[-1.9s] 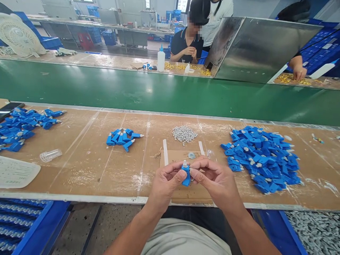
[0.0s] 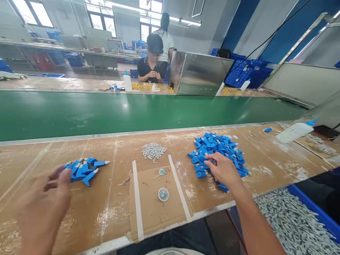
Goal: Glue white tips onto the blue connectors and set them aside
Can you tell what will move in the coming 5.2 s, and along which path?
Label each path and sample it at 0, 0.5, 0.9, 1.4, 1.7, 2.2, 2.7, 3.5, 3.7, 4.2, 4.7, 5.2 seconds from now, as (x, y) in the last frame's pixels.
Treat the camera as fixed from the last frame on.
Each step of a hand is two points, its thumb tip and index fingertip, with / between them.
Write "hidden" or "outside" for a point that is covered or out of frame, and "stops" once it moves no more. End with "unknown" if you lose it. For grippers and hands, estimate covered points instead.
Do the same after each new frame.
blue connector with white nozzle: hidden hidden (158, 181) (144, 189) (142, 190) (143, 191) (143, 191) (159, 201) (159, 201) (158, 203) (156, 203) (155, 206)
thin wooden glue stick: hidden hidden hidden (167, 194) (165, 194) (168, 199) (172, 200) (165, 192) (164, 193) (163, 194) (166, 193) (178, 191)
left hand: (76, 171)/(77, 167) (155, 188)/(159, 182) (159, 177)/(164, 178) (144, 186)/(148, 180) (142, 187)/(146, 181) (141, 188)/(145, 181) (142, 189)/(146, 182) (156, 196)/(166, 191) (157, 196)/(166, 193) (157, 197)/(166, 193) (154, 199)/(164, 196) (153, 200)/(163, 199)
right hand: (207, 161)/(204, 158) (190, 154)/(189, 156) (169, 192)/(160, 181) (166, 191)/(168, 194) (166, 193)/(165, 194) (172, 198)/(171, 202) (178, 199)/(177, 201) (173, 192)/(172, 193) (172, 192)/(170, 194) (171, 194)/(169, 196) (177, 190)/(175, 191) (186, 189)/(185, 188)

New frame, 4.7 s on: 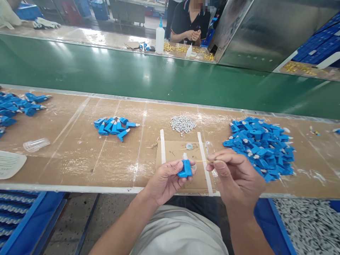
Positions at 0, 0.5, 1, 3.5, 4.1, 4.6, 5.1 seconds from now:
blue connector with white nozzle: (185, 168) (185, 170) (176, 165) hidden hidden (175, 160) (189, 165)
thin wooden glue stick: (203, 161) (213, 163) (195, 164) hidden hidden hidden hidden
left hand: (185, 164)/(193, 164) (184, 165)/(193, 166) (174, 160)/(181, 159) unknown
right hand: (216, 162)/(216, 162) (224, 163)/(224, 162) (200, 165)/(199, 163) unknown

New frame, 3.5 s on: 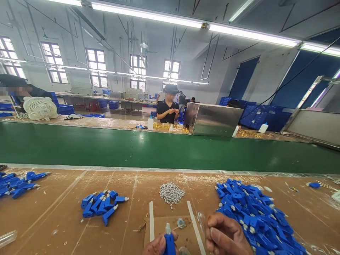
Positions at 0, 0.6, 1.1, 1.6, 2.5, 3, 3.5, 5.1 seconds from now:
blue connector with white nozzle: hidden hidden (169, 248) (182, 252) (181, 251) (182, 250) (182, 250) hidden
small white tip: hidden hidden hidden (198, 249) (193, 245) (188, 246) (186, 245) hidden

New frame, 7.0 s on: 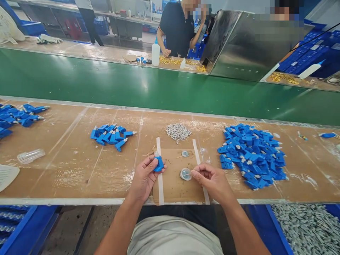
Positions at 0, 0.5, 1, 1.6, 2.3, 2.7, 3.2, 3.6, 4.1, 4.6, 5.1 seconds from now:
blue connector with white nozzle: (158, 164) (158, 164) (158, 165) (158, 165) (166, 167) (186, 173) (186, 175) (186, 176) (181, 175) (179, 175) (164, 170)
thin wooden glue stick: (190, 172) (188, 172) (188, 171) (185, 171) (202, 169) (204, 167) (198, 168) (196, 169) (211, 168) (199, 173) (189, 152)
left hand: (159, 160)/(160, 159) (159, 160)/(160, 160) (159, 161)/(160, 160) (159, 161)/(160, 160) (166, 163)/(168, 162) (185, 166)/(191, 170) (184, 167)/(192, 173) (185, 168)/(192, 173) (179, 169)/(187, 171) (177, 169)/(184, 170) (162, 165)/(167, 164)
right hand: (191, 172)/(193, 175) (190, 171)/(193, 175) (189, 170)/(190, 173) (190, 171)/(187, 175) (210, 169)/(207, 170) (217, 167)/(215, 167) (207, 169)/(204, 169) (204, 172)/(202, 171) (224, 167)/(222, 167) (207, 172)/(203, 172) (193, 153)/(191, 155)

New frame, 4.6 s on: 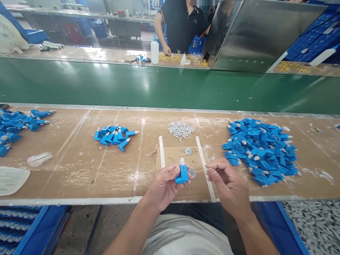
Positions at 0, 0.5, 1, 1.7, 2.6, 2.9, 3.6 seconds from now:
blue connector with white nozzle: (182, 174) (167, 169) (164, 170) (164, 170) (179, 167) stops
thin wooden glue stick: (202, 170) (192, 150) hidden hidden hidden hidden hidden
small white tip: hidden hidden hidden hidden (189, 158) (186, 163) (185, 164)
left hand: (180, 167)/(187, 168) (165, 163)/(169, 162) (162, 165)/(167, 163) (161, 164)/(166, 162) (179, 156)/(180, 164) (180, 157)/(182, 165) (180, 160)/(182, 165)
right hand: (210, 170)/(207, 169) (196, 151)/(194, 152) (180, 142)/(180, 144) (174, 139)/(176, 142) (193, 158)/(191, 161) (192, 162)/(187, 163) (196, 165)/(185, 168)

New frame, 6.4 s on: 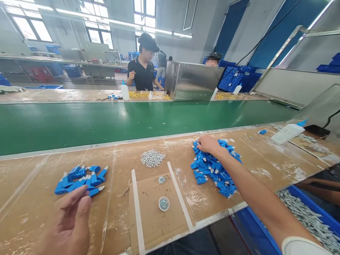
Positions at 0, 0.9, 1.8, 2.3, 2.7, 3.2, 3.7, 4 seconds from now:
blue connector with white nozzle: (197, 145) (150, 190) (138, 207) (153, 210) (161, 211) (160, 212) (158, 213) (158, 215)
thin wooden glue stick: hidden hidden (167, 207) (174, 197) (169, 201) (164, 204) (163, 207) (166, 205)
right hand: (194, 140)/(195, 138) (181, 191)/(177, 179) (170, 206)/(166, 209) (180, 192)/(181, 196) (177, 199)/(177, 202) (171, 203)/(170, 205) (169, 207)/(166, 210) (175, 205)/(173, 206)

